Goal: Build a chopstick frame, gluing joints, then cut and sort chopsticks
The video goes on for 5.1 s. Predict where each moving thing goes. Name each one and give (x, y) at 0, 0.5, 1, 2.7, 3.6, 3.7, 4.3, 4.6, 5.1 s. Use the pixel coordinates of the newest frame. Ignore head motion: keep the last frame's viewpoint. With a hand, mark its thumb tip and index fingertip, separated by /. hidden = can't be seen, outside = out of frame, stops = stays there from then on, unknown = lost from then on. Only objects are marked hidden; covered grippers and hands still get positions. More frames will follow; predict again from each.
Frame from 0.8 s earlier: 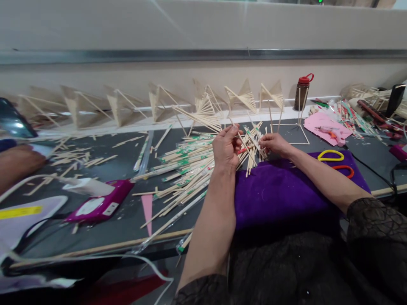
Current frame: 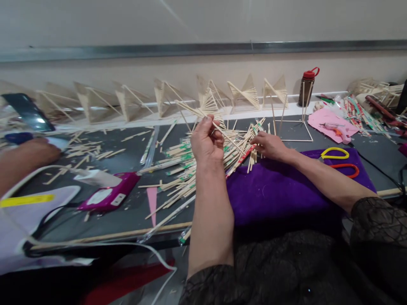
bare wooden chopstick: (218, 128) (213, 126) (184, 132) (284, 157) (283, 162) (283, 162) (274, 158) (272, 159) (278, 158)
pile of wrapped and bare chopsticks: (184, 165) (184, 165) (184, 165) (184, 172) (176, 167) (178, 167) (187, 162) (184, 163) (187, 158)
left hand: (213, 113)/(212, 118) (208, 112)/(209, 117) (161, 121)/(163, 121) (291, 141)/(295, 142) (289, 156)/(297, 151) (289, 155)/(297, 150) (280, 146)/(285, 147) (277, 148)/(285, 147) (283, 149)/(290, 145)
right hand: (257, 147)/(251, 145) (248, 149)/(247, 150) (252, 131)/(247, 133) (230, 155)/(235, 158) (213, 166)/(209, 166) (212, 164)/(210, 164) (208, 142)/(205, 144) (206, 148)/(201, 148) (206, 173)/(207, 174)

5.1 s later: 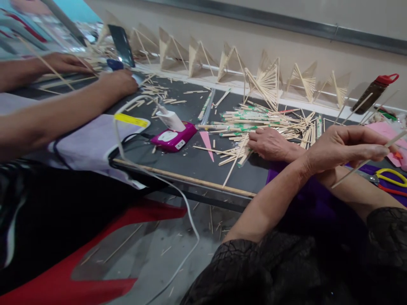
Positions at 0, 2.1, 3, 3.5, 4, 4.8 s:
bare wooden chopstick: (368, 160) (309, 215) (301, 205) (303, 196) stops
small bunch of chopsticks: hidden (220, 154) (256, 100) (294, 86) (302, 95) (307, 110)
left hand: (396, 153)/(388, 151) (305, 222)/(312, 220) (297, 197)/(302, 195) (303, 183)/(300, 181) stops
right hand: (255, 147)/(254, 149) (234, 151)/(234, 157) (248, 96)/(248, 101) (293, 69)/(291, 76) (304, 77)/(302, 82) (318, 94)/(312, 93)

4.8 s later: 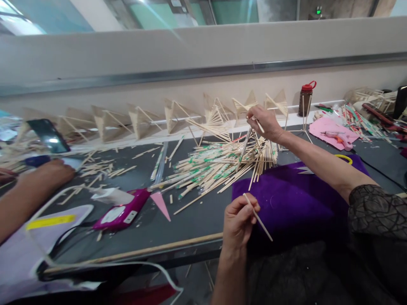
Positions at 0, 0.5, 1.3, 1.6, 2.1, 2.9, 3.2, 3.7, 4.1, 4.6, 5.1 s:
bare wooden chopstick: (258, 217) (259, 216) (259, 217) (259, 217) (258, 218) (258, 218) (279, 148) (281, 137) stops
small bunch of chopsticks: (249, 134) (257, 119) (264, 160) hidden hidden hidden hidden hidden hidden hidden hidden
left hand: (252, 206)/(254, 204) (253, 206)/(255, 204) (253, 209)/(255, 206) (253, 208)/(255, 205) (252, 209)/(256, 207) (252, 205)/(254, 205) (277, 135)/(273, 135) (284, 131)/(280, 130) (285, 134)/(282, 134) stops
right hand: (251, 119)/(247, 119) (249, 114)/(245, 114) (281, 156)/(277, 157) (279, 156)/(276, 158) (248, 143)/(239, 141) (258, 139)/(257, 142) (287, 143)/(286, 140) (287, 150)/(285, 152) (286, 150)/(284, 152) (285, 154)/(283, 156) (286, 154)/(283, 157)

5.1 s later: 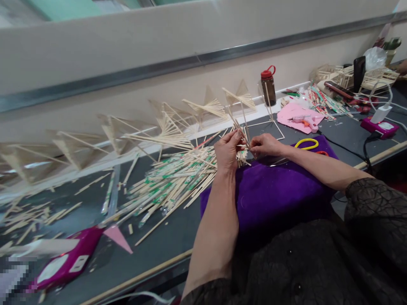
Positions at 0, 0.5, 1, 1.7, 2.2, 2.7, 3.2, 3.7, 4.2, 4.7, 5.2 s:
bare wooden chopstick: (242, 135) (241, 134) (241, 134) (240, 134) (236, 135) (222, 137) (221, 135) (226, 137) (229, 137) (223, 133) (213, 135)
left hand: (243, 131)/(241, 131) (243, 131)/(242, 131) (243, 131)/(241, 132) (242, 132)/(241, 132) (235, 128)/(235, 129) (211, 132)/(212, 131) (214, 128)/(214, 133) (219, 127)/(217, 130) (222, 125)/(220, 130) (215, 124)/(213, 127) (196, 127)/(196, 130)
right hand: (254, 150)/(251, 153) (252, 150)/(251, 153) (253, 151)/(251, 153) (252, 151)/(251, 152) (253, 155)/(252, 157) (249, 150)/(249, 154) (248, 154)/(252, 155) (252, 156)/(254, 158) (255, 155)/(254, 157) (255, 145)/(256, 146) (261, 141)/(262, 145)

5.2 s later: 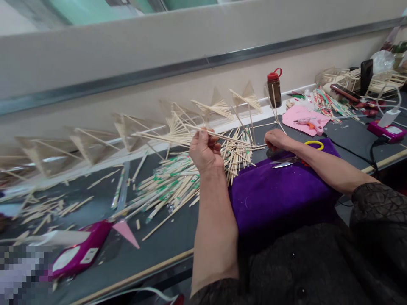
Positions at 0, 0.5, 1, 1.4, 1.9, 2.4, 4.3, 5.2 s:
bare wooden chopstick: (219, 136) (224, 137) (246, 138) (248, 136) (247, 136) (235, 135) (241, 171) (238, 179)
pile of wrapped and bare chopsticks: (178, 177) (178, 177) (178, 177) (178, 177) (178, 177) (178, 177) (159, 191) (163, 189)
left hand: (204, 127)/(204, 130) (212, 128)/(211, 132) (245, 131)/(244, 132) (250, 132)/(248, 133) (249, 132)/(247, 133) (233, 129)/(230, 130) (229, 153)/(246, 151) (231, 166)/(245, 161)
right hand: (266, 143)/(267, 147) (255, 148)/(250, 148) (260, 154)/(255, 155) (259, 153)/(261, 158) (258, 154)/(260, 158) (252, 153)/(253, 157) (206, 180)/(198, 180) (206, 180)/(193, 175)

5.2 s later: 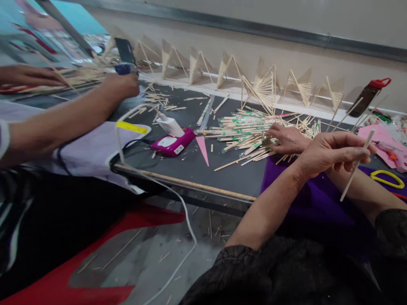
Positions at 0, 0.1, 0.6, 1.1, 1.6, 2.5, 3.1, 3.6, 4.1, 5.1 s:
bare wooden chopstick: (357, 166) (358, 167) (359, 167) (361, 169) (362, 171) (340, 136) (326, 131) (327, 134) (309, 109) (292, 107)
pile of wrapped and bare chopsticks: (254, 133) (255, 133) (252, 130) (253, 131) (257, 133) (281, 132) stops
left hand: (377, 152)/(371, 153) (377, 154)/(374, 156) (380, 153)/(373, 156) (381, 157)/(376, 159) (386, 161)/(377, 162) (349, 128)/(342, 128) (332, 126)/(328, 125) (333, 129)/(329, 128) (318, 104)/(310, 108) (288, 90)/(288, 94)
right hand: (272, 145)/(264, 135) (275, 145)/(268, 139) (275, 125)/(271, 124) (279, 121)/(274, 119) (279, 130)/(275, 130) (340, 142)/(336, 143) (322, 144)/(317, 146) (318, 147)/(314, 147) (319, 149)/(314, 142) (300, 145)/(299, 146)

